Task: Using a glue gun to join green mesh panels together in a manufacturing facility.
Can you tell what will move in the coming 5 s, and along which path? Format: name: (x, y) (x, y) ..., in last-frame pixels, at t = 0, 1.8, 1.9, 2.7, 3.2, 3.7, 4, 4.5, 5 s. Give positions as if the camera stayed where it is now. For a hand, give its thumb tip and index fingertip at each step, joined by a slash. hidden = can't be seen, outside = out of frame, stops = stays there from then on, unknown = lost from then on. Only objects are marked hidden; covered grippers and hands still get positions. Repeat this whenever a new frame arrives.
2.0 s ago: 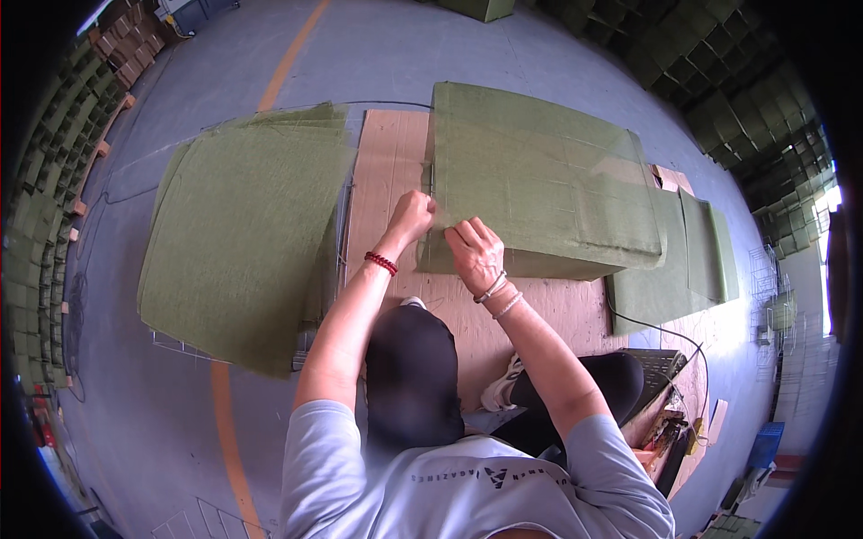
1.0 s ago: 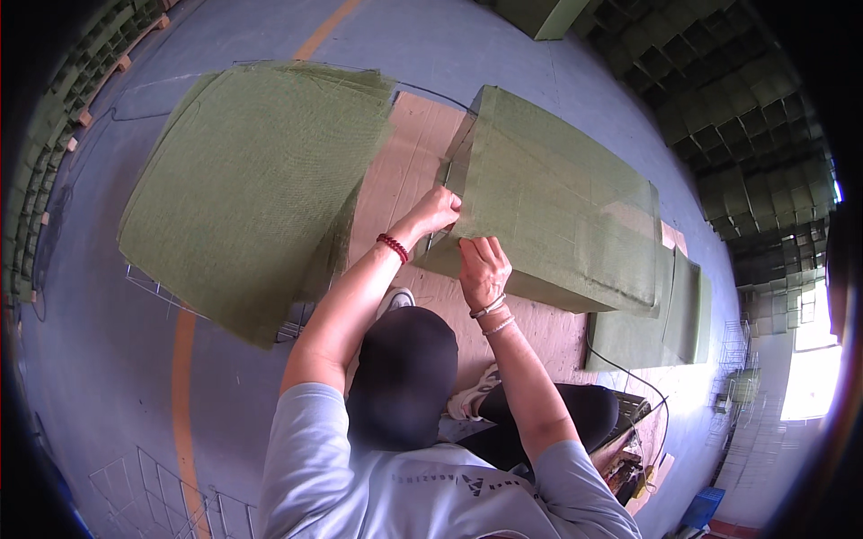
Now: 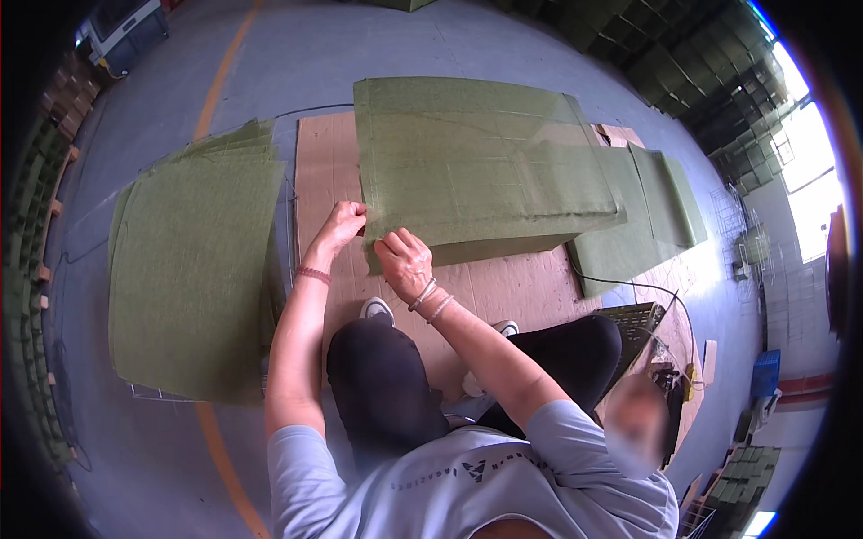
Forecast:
left hand: (371, 218)/(381, 219) (367, 244)/(354, 254) (368, 244)/(354, 254) (369, 241)/(352, 253) (367, 242)/(351, 251) (369, 243)/(352, 254) (364, 245)/(349, 253) (418, 252)/(408, 186) (410, 256)/(410, 189)
right hand: (384, 260)/(382, 252) (405, 243)/(410, 258) (405, 243)/(409, 258) (398, 241)/(402, 256) (385, 241)/(386, 252) (384, 240)/(385, 250) (379, 243)/(377, 247) (385, 253)/(387, 252) (394, 247)/(390, 251)

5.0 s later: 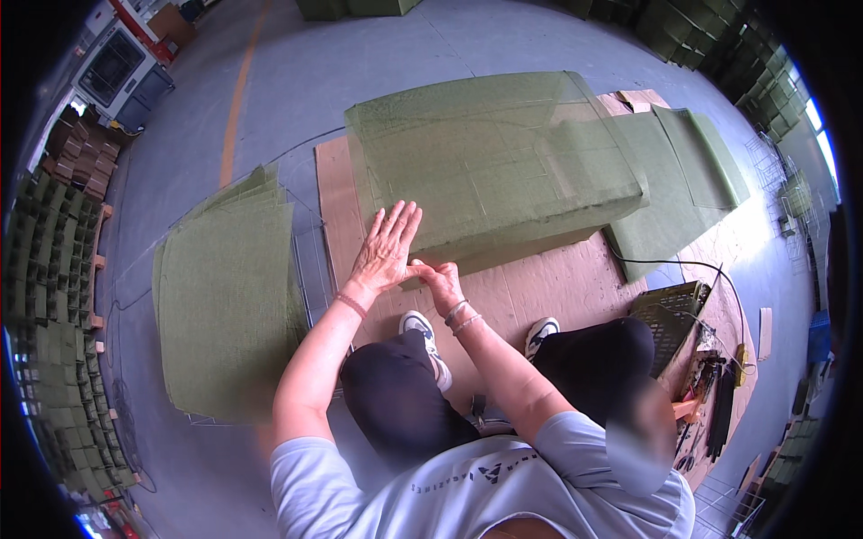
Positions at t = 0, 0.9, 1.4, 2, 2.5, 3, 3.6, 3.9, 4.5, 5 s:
right hand: (414, 265)/(411, 269) (428, 262)/(424, 261) (441, 258)/(439, 258) (443, 249)/(440, 254) (454, 251)/(449, 250) (454, 251)/(453, 256) (472, 244)/(467, 243) (469, 247)/(465, 248) (481, 240)/(476, 244) (490, 240)/(487, 249)

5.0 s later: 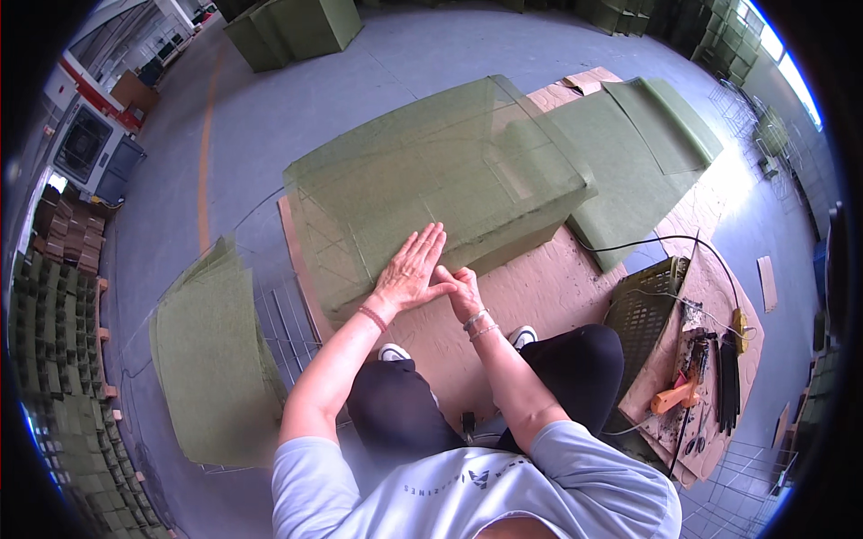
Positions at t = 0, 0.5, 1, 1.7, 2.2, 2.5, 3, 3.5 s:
right hand: (438, 268)/(439, 276) (438, 262)/(438, 272) (453, 258)/(452, 270) (461, 253)/(456, 258) (459, 252)/(456, 261) (468, 247)/(465, 254) (469, 248)/(468, 258) (467, 253)/(466, 264)

